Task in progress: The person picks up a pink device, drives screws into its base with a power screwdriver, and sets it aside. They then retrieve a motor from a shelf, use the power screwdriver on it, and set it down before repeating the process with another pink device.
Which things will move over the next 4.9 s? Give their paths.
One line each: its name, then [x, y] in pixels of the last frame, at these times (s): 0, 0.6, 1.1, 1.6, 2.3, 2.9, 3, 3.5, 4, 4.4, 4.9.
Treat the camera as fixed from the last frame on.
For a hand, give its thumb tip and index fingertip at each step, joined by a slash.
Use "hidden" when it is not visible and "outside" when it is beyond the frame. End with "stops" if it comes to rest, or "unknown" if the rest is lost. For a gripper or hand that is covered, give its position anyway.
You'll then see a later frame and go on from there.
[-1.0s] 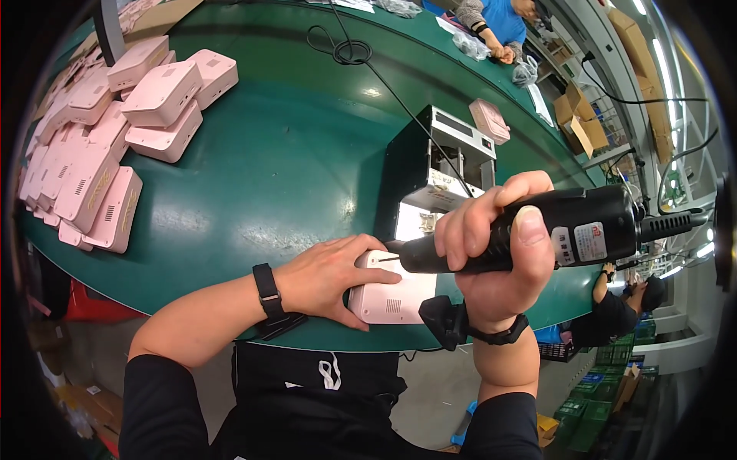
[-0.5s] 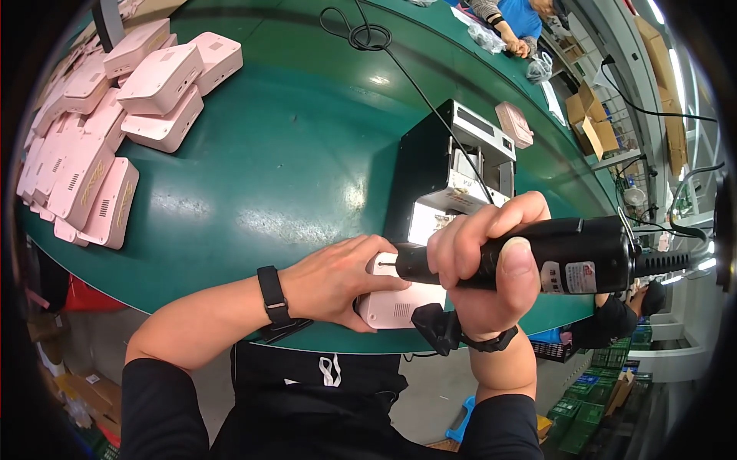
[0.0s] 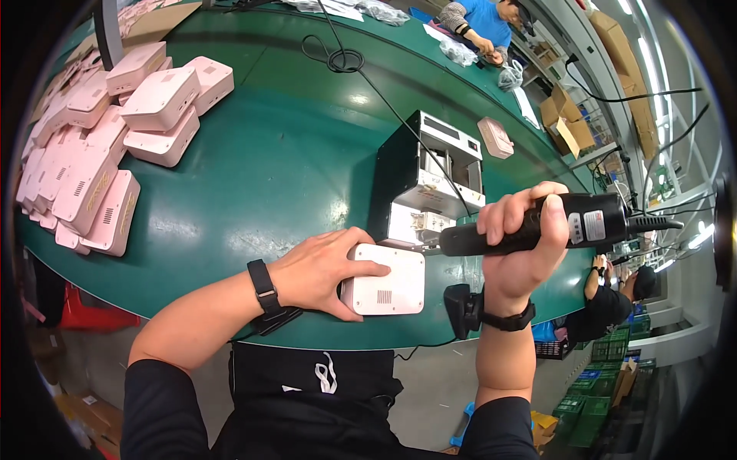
pink device with vent slots: [386, 279] [386, 277] [386, 279] [386, 281] [385, 280] [386, 280] [384, 280] [384, 281] [386, 280] [388, 282] [412, 291]
black power screwdriver: [532, 228] [533, 274] [520, 297] [544, 253] [515, 310] [498, 314] [500, 302] [518, 229] [527, 208] [509, 299] [483, 331]
right hand: [553, 199]/[535, 191] [556, 249]/[534, 243] [536, 284]/[520, 275] [565, 231]/[547, 221] [554, 302]/[531, 281] [514, 314]/[504, 288] [523, 297]/[506, 276] [548, 206]/[523, 199] [557, 179]/[532, 177] [566, 283]/[531, 259] [472, 337]/[471, 310]

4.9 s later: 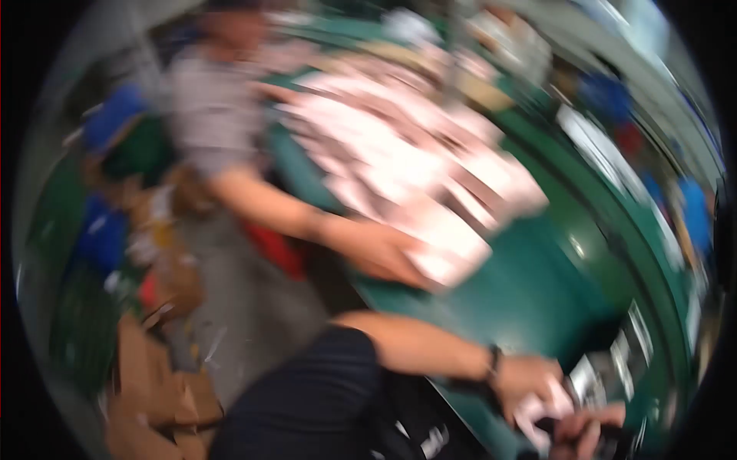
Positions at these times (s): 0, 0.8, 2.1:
pink device with vent slots: [542, 414] hidden [528, 339]
black power screwdriver: [590, 437] hidden [601, 414]
left hand: [514, 423]/[541, 406] [501, 418]/[535, 398] [494, 366]/[530, 328]
right hand: [585, 436]/[590, 424] [580, 394]/[589, 386] [629, 407]/[619, 404]

